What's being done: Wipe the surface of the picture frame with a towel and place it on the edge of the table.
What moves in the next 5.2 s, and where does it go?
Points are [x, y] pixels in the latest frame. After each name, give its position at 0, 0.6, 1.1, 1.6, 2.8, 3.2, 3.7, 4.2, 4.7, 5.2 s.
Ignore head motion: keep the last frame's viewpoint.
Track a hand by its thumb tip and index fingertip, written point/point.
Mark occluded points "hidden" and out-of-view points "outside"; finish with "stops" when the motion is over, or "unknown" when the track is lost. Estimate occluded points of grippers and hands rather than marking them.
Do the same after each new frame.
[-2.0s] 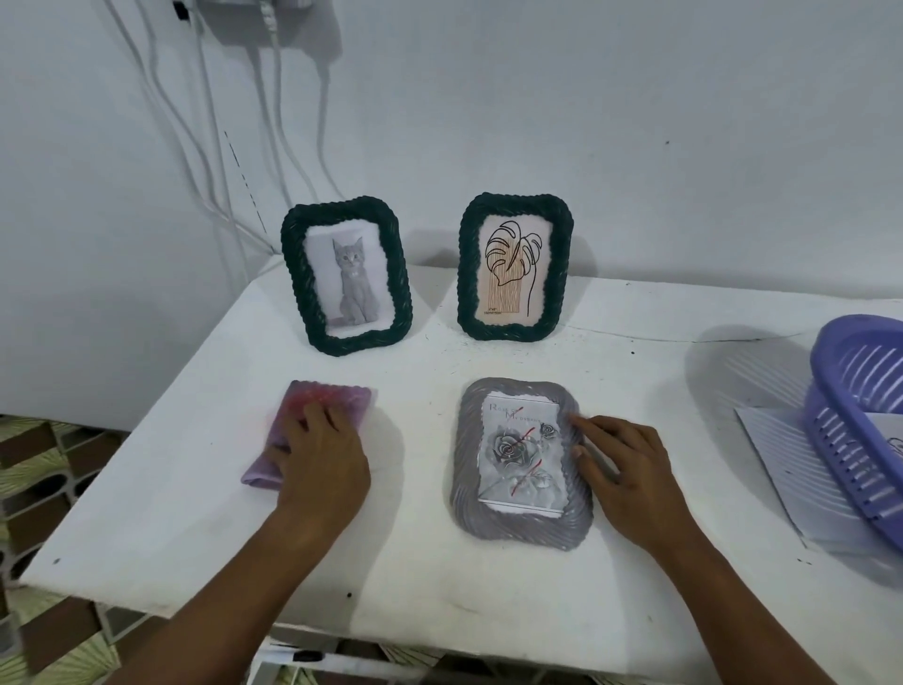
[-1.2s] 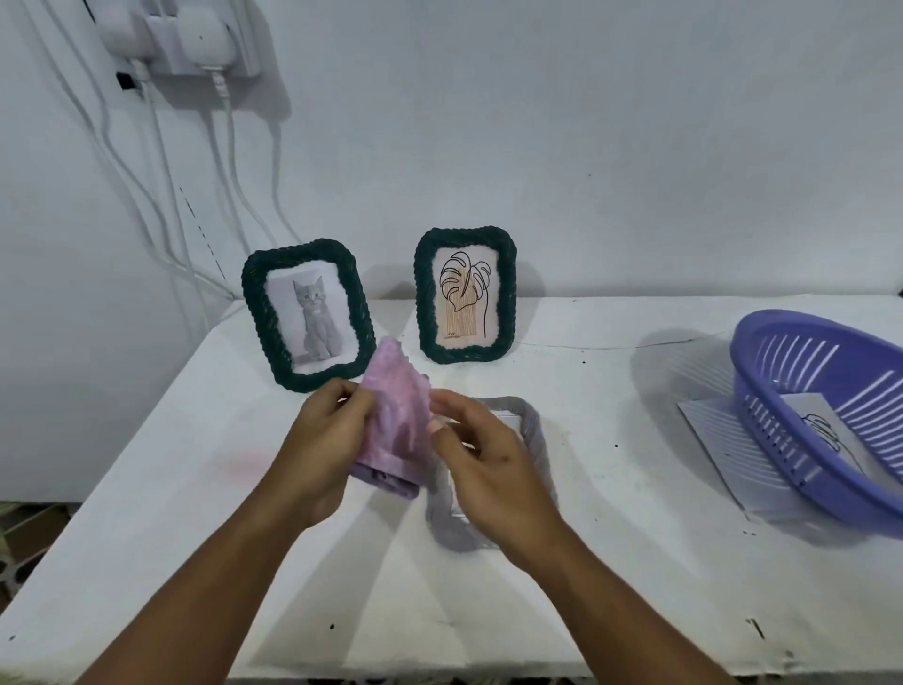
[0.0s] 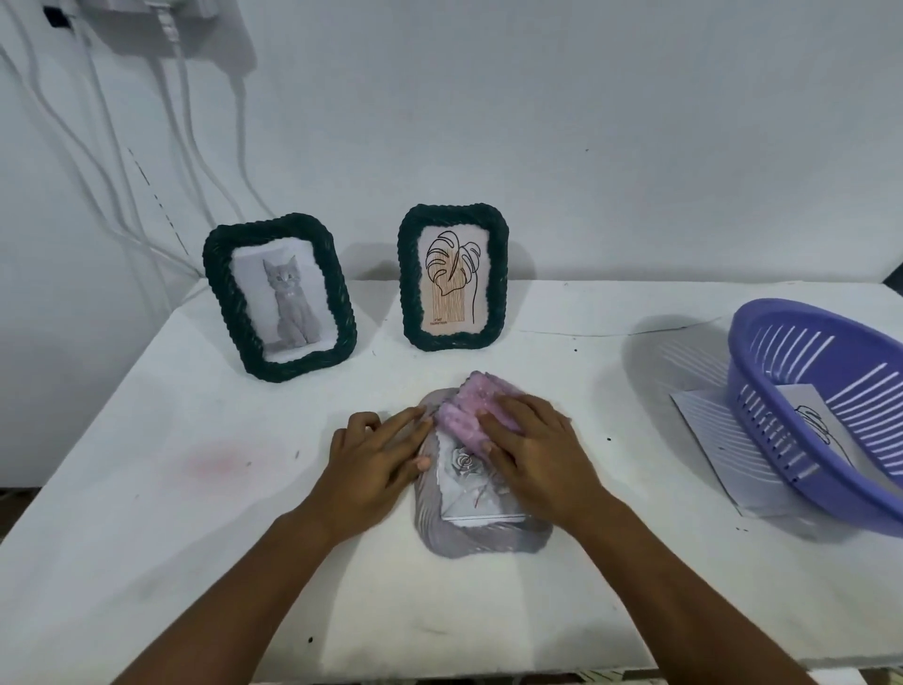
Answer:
pink-purple towel: [476, 408] [459, 443] [487, 409] [458, 460] [491, 430] [463, 414] [540, 404] [500, 399] [372, 424] [291, 475]
left hand: [428, 454]/[433, 418] [426, 452]/[428, 421] [429, 452]/[430, 417] [429, 451]/[428, 414] [433, 456]/[431, 412] [436, 456]/[431, 412] [440, 452]/[436, 413] [478, 410]/[478, 361] [335, 418]/[347, 390] [238, 481]/[258, 444]
right hand: [486, 444]/[484, 426] [466, 480]/[458, 471] [500, 443]/[492, 429] [475, 501]/[461, 496] [510, 469]/[496, 454] [477, 439]/[467, 440] [568, 401]/[546, 397] [523, 388]/[509, 365] [387, 430]/[378, 384] [305, 476]/[286, 439]

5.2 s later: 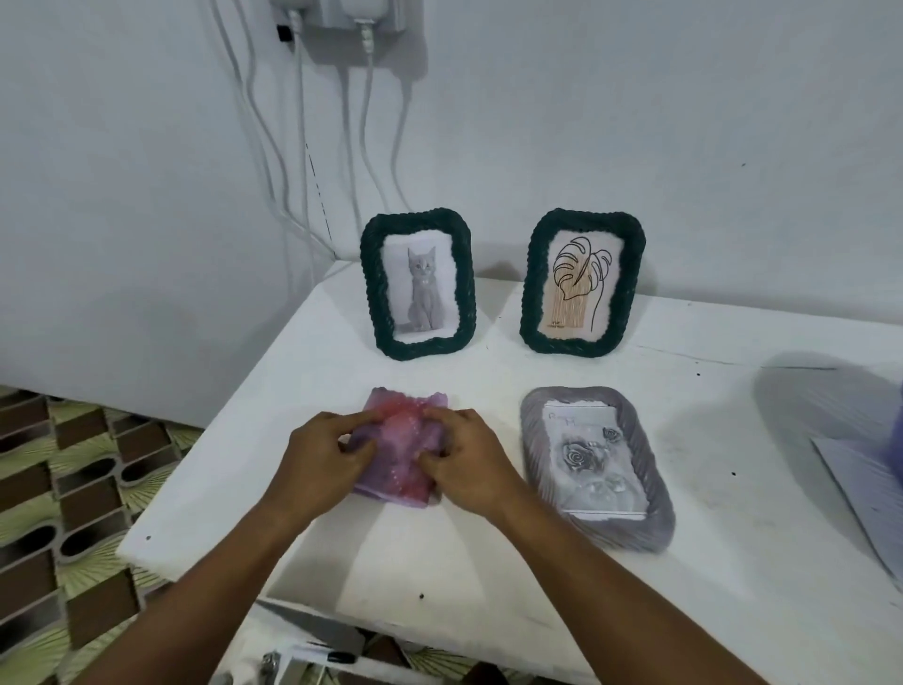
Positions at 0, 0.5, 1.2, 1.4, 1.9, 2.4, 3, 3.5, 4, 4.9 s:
pink-purple towel: [399, 446] [406, 451] [381, 431] stops
gray picture frame with rose print: [595, 465] [595, 465] [598, 462] [614, 457] [710, 380] [788, 281] [767, 294] [764, 300] stops
white paper with gray print: [866, 501] [866, 501] [866, 501] [866, 501] [866, 501] [866, 501] [866, 501] [866, 501] [866, 501] outside
purple plastic basket: [896, 445] [896, 445] [896, 445] [896, 445] [896, 445] [896, 445] [896, 445] [896, 445] [896, 445] outside
left hand: [371, 440]/[389, 410] [390, 429]/[396, 402] [552, 430]/[554, 389] [563, 418]/[567, 380] [636, 377]/[647, 321] [700, 288]/[735, 223] [683, 304]/[725, 234] [702, 308]/[723, 240] [835, 443]/[798, 409] [890, 482]/[880, 479]
right hand: [427, 447]/[412, 411] [437, 435]/[439, 394] [614, 436]/[617, 403] [649, 426]/[649, 396] [762, 371]/[769, 324] [856, 275]/[880, 228] [823, 298]/[874, 239] [827, 305]/[868, 249] outside outside

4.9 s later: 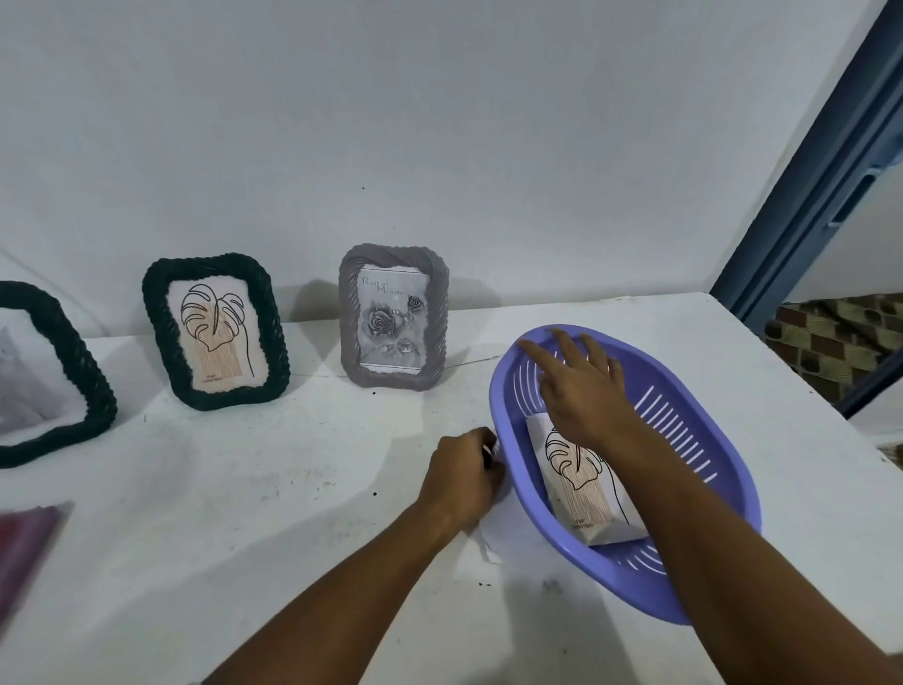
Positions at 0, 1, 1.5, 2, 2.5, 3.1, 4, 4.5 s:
white paper with gray print: [508, 523] [456, 411] [501, 474] [525, 478] [503, 452] [539, 366] [633, 408] [627, 481]
purple plastic basket: [625, 469] [627, 470] [652, 458] [651, 462] [650, 462] [671, 461] stops
left hand: [501, 461]/[500, 458] [440, 385]/[425, 368] [492, 446]/[478, 447] [537, 466]/[508, 416] [499, 427]/[479, 382] [518, 292]/[536, 310] [598, 387]/[594, 371] [587, 452]/[584, 445]
right hand: [548, 376]/[525, 335] [519, 366]/[528, 348] [586, 391]/[598, 332] [584, 391]/[595, 335] [585, 386]/[596, 335] [537, 310]/[517, 302] [637, 381]/[628, 347] [633, 454]/[608, 421]

